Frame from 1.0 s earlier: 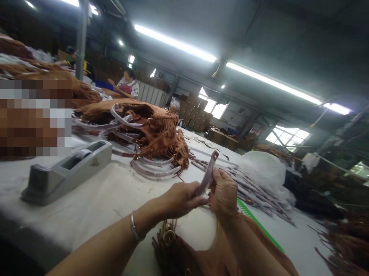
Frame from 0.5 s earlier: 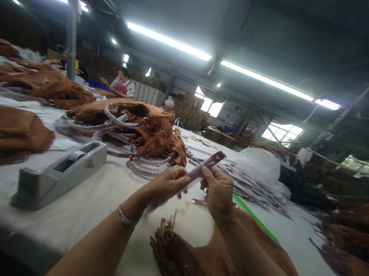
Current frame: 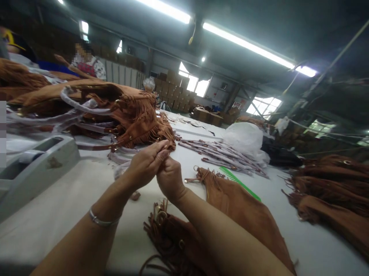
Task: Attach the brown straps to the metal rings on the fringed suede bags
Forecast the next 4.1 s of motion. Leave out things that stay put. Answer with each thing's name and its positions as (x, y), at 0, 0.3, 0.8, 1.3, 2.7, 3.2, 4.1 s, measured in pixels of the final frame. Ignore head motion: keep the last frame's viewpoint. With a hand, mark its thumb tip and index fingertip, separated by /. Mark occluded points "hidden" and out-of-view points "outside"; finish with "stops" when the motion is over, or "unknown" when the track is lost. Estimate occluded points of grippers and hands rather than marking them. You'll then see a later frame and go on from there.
plastic-wrapped brown strap: (123, 169) (127, 168) (118, 189) (124, 188) (135, 196) (125, 206) (131, 207)
brown fringed suede bag: (239, 213) (241, 218) (252, 213) (258, 214) (243, 201) (245, 203) (248, 204)
left hand: (167, 150)/(169, 142) (167, 157)/(166, 157) (177, 175)/(171, 178) (177, 181)/(174, 180) (188, 183)/(183, 186) (189, 180)/(184, 181) (196, 182)/(192, 182)
right hand: (156, 159)/(153, 166) (155, 217)/(160, 213) (229, 242)/(212, 235) (212, 175)/(209, 170) (193, 177)/(194, 183) (193, 178)/(194, 183) (196, 176)/(196, 182)

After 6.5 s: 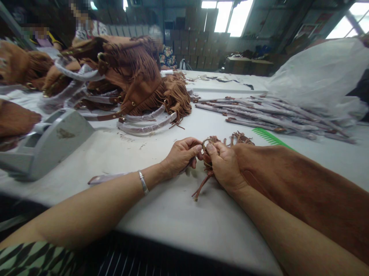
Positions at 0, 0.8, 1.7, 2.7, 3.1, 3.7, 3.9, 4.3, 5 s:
plastic-wrapped brown strap: (112, 176) (103, 179) (105, 179) (134, 161) (134, 157) (138, 156) (137, 156) (137, 157) (132, 161)
brown fringed suede bag: (300, 188) (295, 189) (296, 188) (287, 184) (284, 183) stops
left hand: (205, 146)/(203, 148) (200, 150)/(199, 154) (202, 150)/(199, 153) (195, 158)/(191, 163) (194, 156)/(189, 159) (196, 159)/(193, 160) (196, 158)/(193, 159) (196, 158)/(191, 159) (198, 159)/(189, 159)
right hand: (206, 144)/(208, 153) (204, 147)/(206, 155) (204, 147)/(206, 155) (201, 147)/(204, 156) (199, 148)/(202, 157) (198, 149)/(202, 159) (198, 150)/(202, 159) (198, 152)/(203, 162) (197, 155)/(202, 164)

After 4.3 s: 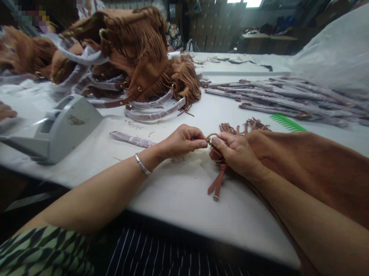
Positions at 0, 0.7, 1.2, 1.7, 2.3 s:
plastic-wrapped brown strap: (148, 143) (143, 147) (142, 148) (139, 148) (144, 140)
left hand: (209, 145)/(204, 147) (212, 146)/(201, 146) (214, 146)/(204, 147) (211, 152)/(203, 152) (202, 158)/(197, 161)
right hand: (211, 139)/(216, 150) (210, 142)/(215, 152) (210, 146)/(217, 157) (207, 156)/(214, 163) (206, 158)/(214, 166)

